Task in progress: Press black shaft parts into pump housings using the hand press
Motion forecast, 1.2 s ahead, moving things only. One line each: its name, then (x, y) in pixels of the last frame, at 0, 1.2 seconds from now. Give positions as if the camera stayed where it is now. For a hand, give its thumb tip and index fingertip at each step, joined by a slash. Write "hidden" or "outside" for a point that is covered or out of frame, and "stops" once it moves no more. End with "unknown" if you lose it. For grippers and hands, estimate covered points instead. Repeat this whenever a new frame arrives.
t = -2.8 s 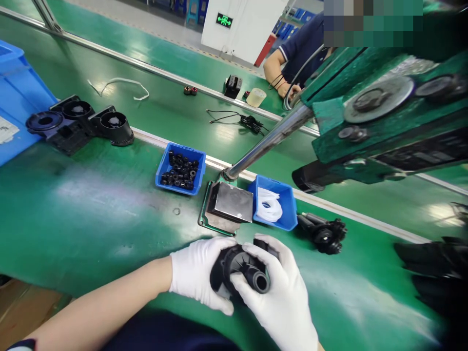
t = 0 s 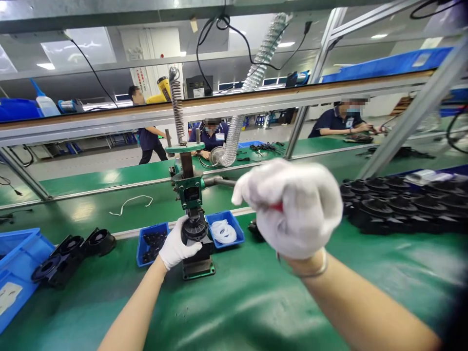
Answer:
black pump housing with spouted cover: (195, 231) (195, 287)
press lever with red knob: (252, 193) (213, 133)
left hand: (199, 244)/(190, 218) (194, 315)/(195, 264)
right hand: (289, 169)/(267, 193) (235, 235)/(228, 218)

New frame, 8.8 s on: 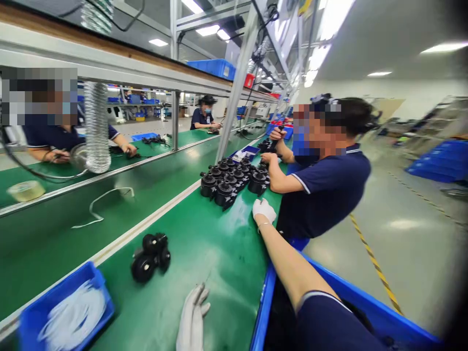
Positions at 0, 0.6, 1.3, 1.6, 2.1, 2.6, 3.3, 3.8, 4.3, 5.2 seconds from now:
black shaft rotor with impeller disc: (145, 265) (148, 269) (152, 273) (155, 293) (166, 298) (166, 339) outside outside outside hidden
left hand: (193, 300)/(201, 284) outside/(180, 332) unknown
right hand: (255, 202)/(261, 202) (139, 284)/(118, 267) (142, 295)/(153, 275) (151, 289)/(162, 300) (153, 285)/(156, 292) (158, 313)/(151, 314) outside outside outside unknown

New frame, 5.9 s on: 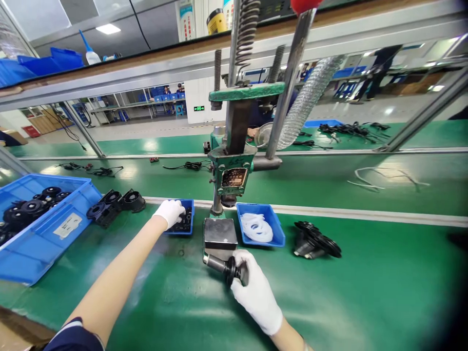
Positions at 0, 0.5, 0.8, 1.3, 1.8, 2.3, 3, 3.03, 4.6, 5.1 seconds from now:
black shaft rotor with impeller disc: (227, 268) (242, 255) (244, 257) (246, 256) (256, 250) (254, 251) (232, 267) (232, 267) (228, 265) (228, 267)
small black bushing cap: hidden (207, 258) (213, 262) (225, 270) (238, 278) (245, 290) (207, 255) stops
left hand: (185, 216)/(183, 213) (207, 260)/(205, 251) (253, 294)/(248, 287) (256, 304)/(250, 294) (240, 281)/(240, 277) (246, 292)/(243, 284) (208, 256)/(208, 251) (208, 256)/(207, 251) (191, 265)/(193, 225) (137, 212)/(136, 208)
right hand: (236, 280)/(236, 267) (244, 264)/(256, 257) (250, 271)/(259, 258) (253, 271)/(259, 258) (261, 264)/(269, 253) (262, 264)/(269, 255) (244, 280)/(244, 266) (244, 280)/(244, 267) (233, 271)/(240, 263) unknown

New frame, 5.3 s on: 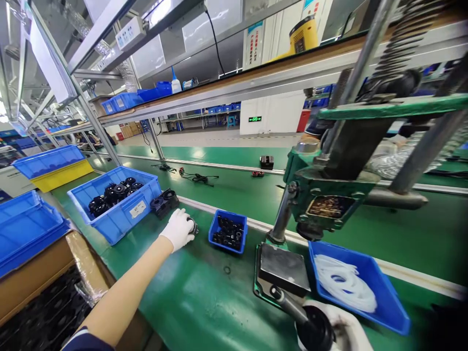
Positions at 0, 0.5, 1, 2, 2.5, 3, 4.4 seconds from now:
black shaft rotor with impeller disc: (300, 321) (304, 325) (320, 348) outside outside outside (305, 350)
small black bushing cap: (271, 295) (274, 297) (280, 314) hidden hidden hidden hidden
black pump housing with mounting foot: (189, 228) (207, 301) (232, 318) outside outside outside outside
left hand: (192, 236)/(191, 227) (225, 314)/(218, 308) (225, 281)/(234, 285) (271, 327)/(283, 331) outside/(274, 293) outside/(272, 291) outside/(272, 299)

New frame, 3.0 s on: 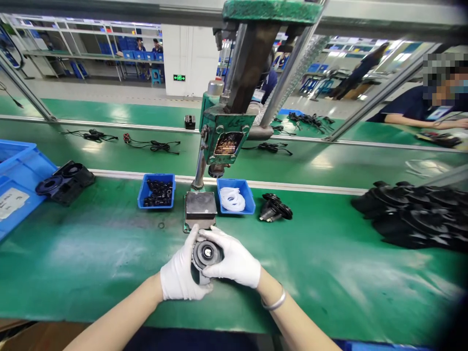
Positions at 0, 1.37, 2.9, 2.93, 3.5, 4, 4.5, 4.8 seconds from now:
black shaft rotor with impeller disc: (208, 253) (213, 247) stops
black pump housing with mounting foot: (207, 258) (220, 261) (227, 260) (224, 259) (222, 255) stops
left hand: (207, 283)/(194, 222) (201, 269)/(195, 227) (221, 275)/(208, 222) (223, 273)/(208, 221) (217, 271)/(206, 223) stops
right hand: (203, 274)/(197, 233) (198, 281)/(203, 257) (224, 257)/(226, 228) (223, 256)/(224, 227) (262, 249)/(243, 241) (265, 215)/(254, 213) (239, 187)/(237, 189) (249, 187)/(248, 188)

